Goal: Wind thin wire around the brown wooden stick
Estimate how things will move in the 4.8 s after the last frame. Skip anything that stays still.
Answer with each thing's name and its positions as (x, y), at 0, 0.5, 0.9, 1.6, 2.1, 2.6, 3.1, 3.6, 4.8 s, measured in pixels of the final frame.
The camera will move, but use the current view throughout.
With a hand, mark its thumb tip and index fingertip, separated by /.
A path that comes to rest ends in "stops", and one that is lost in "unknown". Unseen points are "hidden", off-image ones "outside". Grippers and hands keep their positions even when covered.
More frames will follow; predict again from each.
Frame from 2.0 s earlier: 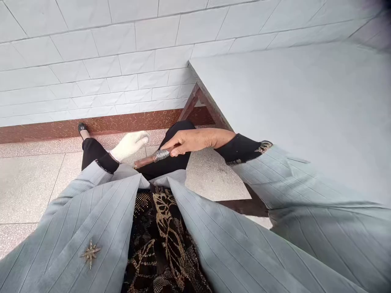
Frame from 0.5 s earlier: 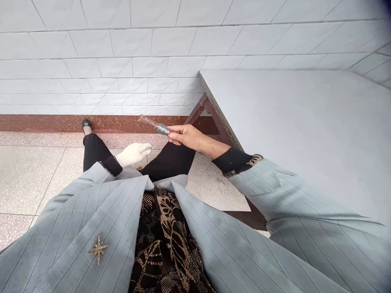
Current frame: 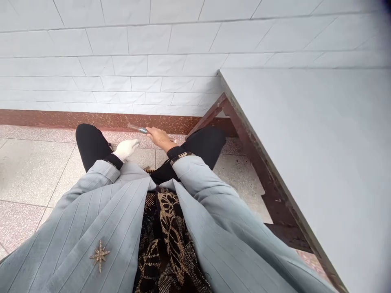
brown wooden stick with wire coil: (145, 132) (151, 145) (151, 131) (151, 147) (150, 135) (153, 146) (150, 148) (156, 135) (156, 136)
left hand: (138, 144)/(138, 145) (137, 139)/(137, 141) (141, 146)/(142, 149) (139, 140)/(140, 141) (144, 145)/(144, 149) (142, 145)/(141, 148) (143, 143)/(144, 145) (144, 149)/(143, 152) (146, 149)/(145, 152)
right hand: (147, 133)/(145, 129) (150, 148)/(144, 147) (152, 134)/(147, 130) (152, 150)/(146, 149) (151, 138)/(146, 135) (154, 148)/(151, 149) (152, 151)/(146, 150) (156, 138)/(154, 137) (156, 138)/(154, 136)

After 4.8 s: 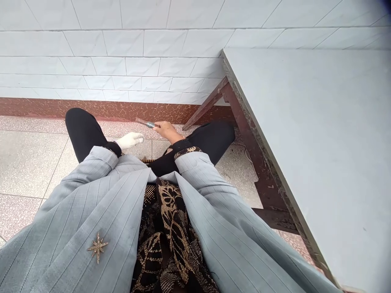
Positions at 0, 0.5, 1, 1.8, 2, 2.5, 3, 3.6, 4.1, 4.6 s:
brown wooden stick with wire coil: (153, 126) (151, 136) (152, 120) (152, 139) (151, 140) (150, 122) (152, 136) (151, 141) (154, 126) hidden
left hand: (143, 140)/(143, 143) (141, 135)/(141, 139) (144, 133)/(144, 138) (140, 133)/(141, 136) (140, 132)/(141, 134) (143, 137)/(141, 140) (142, 140)/(141, 142) (141, 132)/(141, 134) (146, 143)/(145, 146) (143, 136)/(143, 138)
right hand: (154, 129)/(152, 127) (153, 140)/(150, 139) (151, 124)/(146, 120) (153, 141)/(149, 141) (153, 144)/(147, 143) (150, 128)/(147, 126) (153, 139)/(152, 139) (152, 144)/(146, 143) (155, 129)/(153, 128) unknown

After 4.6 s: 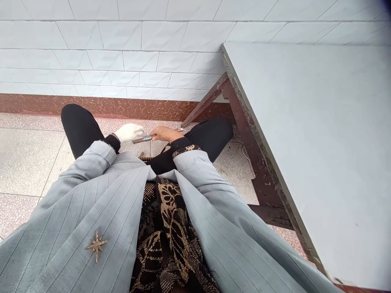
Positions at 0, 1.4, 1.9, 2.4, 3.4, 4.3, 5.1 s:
brown wooden stick with wire coil: hidden (161, 133) (161, 132) (155, 114) (163, 87) (158, 136) (170, 135)
left hand: (142, 133)/(142, 135) (129, 124)/(132, 123) (129, 116)/(131, 116) unknown

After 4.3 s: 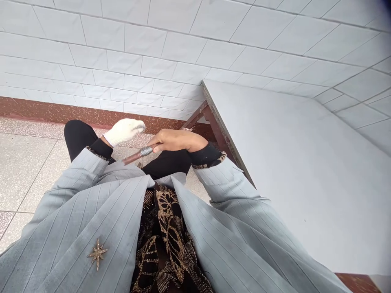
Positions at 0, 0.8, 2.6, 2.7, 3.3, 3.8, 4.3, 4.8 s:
brown wooden stick with wire coil: (153, 148) (163, 148) (353, 57) (341, 52) (154, 101) (156, 109) (165, 127) (167, 122)
left hand: (140, 130)/(142, 133) (147, 136)/(145, 141) (114, 144)/(114, 144) (115, 144)/(115, 144) (147, 117)/(149, 123) (139, 124)/(141, 127) (144, 130)/(143, 134) (147, 134)/(146, 139)
right hand: (155, 149)/(152, 151) (163, 149)/(160, 149) outside outside (151, 100)/(146, 105) (149, 111)/(152, 119) (164, 131)/(160, 133) (163, 124)/(162, 127)

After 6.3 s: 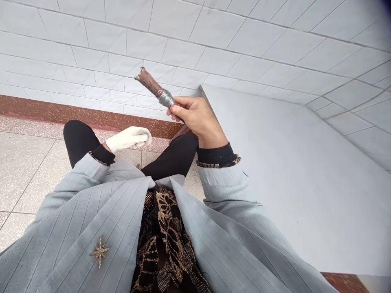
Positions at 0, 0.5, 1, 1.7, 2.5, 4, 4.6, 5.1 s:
brown wooden stick with wire coil: (169, 103) (169, 151) (165, 108) (167, 110) (170, 109) (169, 115) (159, 118) (155, 125)
thin silver wire: hidden hidden (151, 125) (156, 124) (156, 125) (150, 123) (145, 128) (143, 129)
left hand: (153, 137)/(149, 144) (151, 136)/(145, 140) (145, 130)/(147, 139) (142, 136)/(151, 132) (146, 136)/(148, 134) (124, 117)/(135, 127) (129, 120)/(135, 131) (139, 136)/(137, 127)
right hand: (166, 107)/(164, 114) (167, 154)/(162, 154) (168, 112)/(152, 113) (169, 114)/(157, 113) (170, 116)/(160, 116) (170, 110)/(161, 114) (158, 120)/(149, 120) (152, 120)/(148, 126)

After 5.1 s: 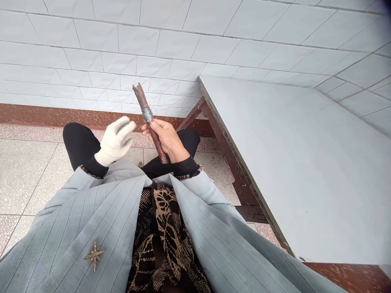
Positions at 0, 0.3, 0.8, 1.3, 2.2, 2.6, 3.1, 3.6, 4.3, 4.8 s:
brown wooden stick with wire coil: (150, 123) (149, 124) (147, 121) (150, 122) (146, 123) (146, 125) (160, 119) (189, 105) (144, 119) (145, 118)
thin silver wire: (138, 128) (138, 128) (136, 130) (140, 129) (136, 135) (135, 129) (141, 125) (153, 122) (141, 127) hidden
left hand: (135, 136)/(132, 126) (135, 136)/(134, 131) (126, 125)/(130, 123) (125, 135)/(134, 128) (115, 118)/(129, 115) (126, 125)/(128, 112) (129, 126)/(132, 131) (133, 143)/(131, 144) (139, 128)/(144, 131) (137, 133)/(136, 125)
right hand: (146, 118)/(144, 125) (145, 119)/(142, 126) (143, 122)/(141, 124) (146, 120)/(145, 127) (140, 122)/(142, 130) (139, 124)/(142, 132) (155, 113)/(154, 120) (188, 98)/(181, 105) (138, 115)/(138, 123) (139, 113)/(139, 119)

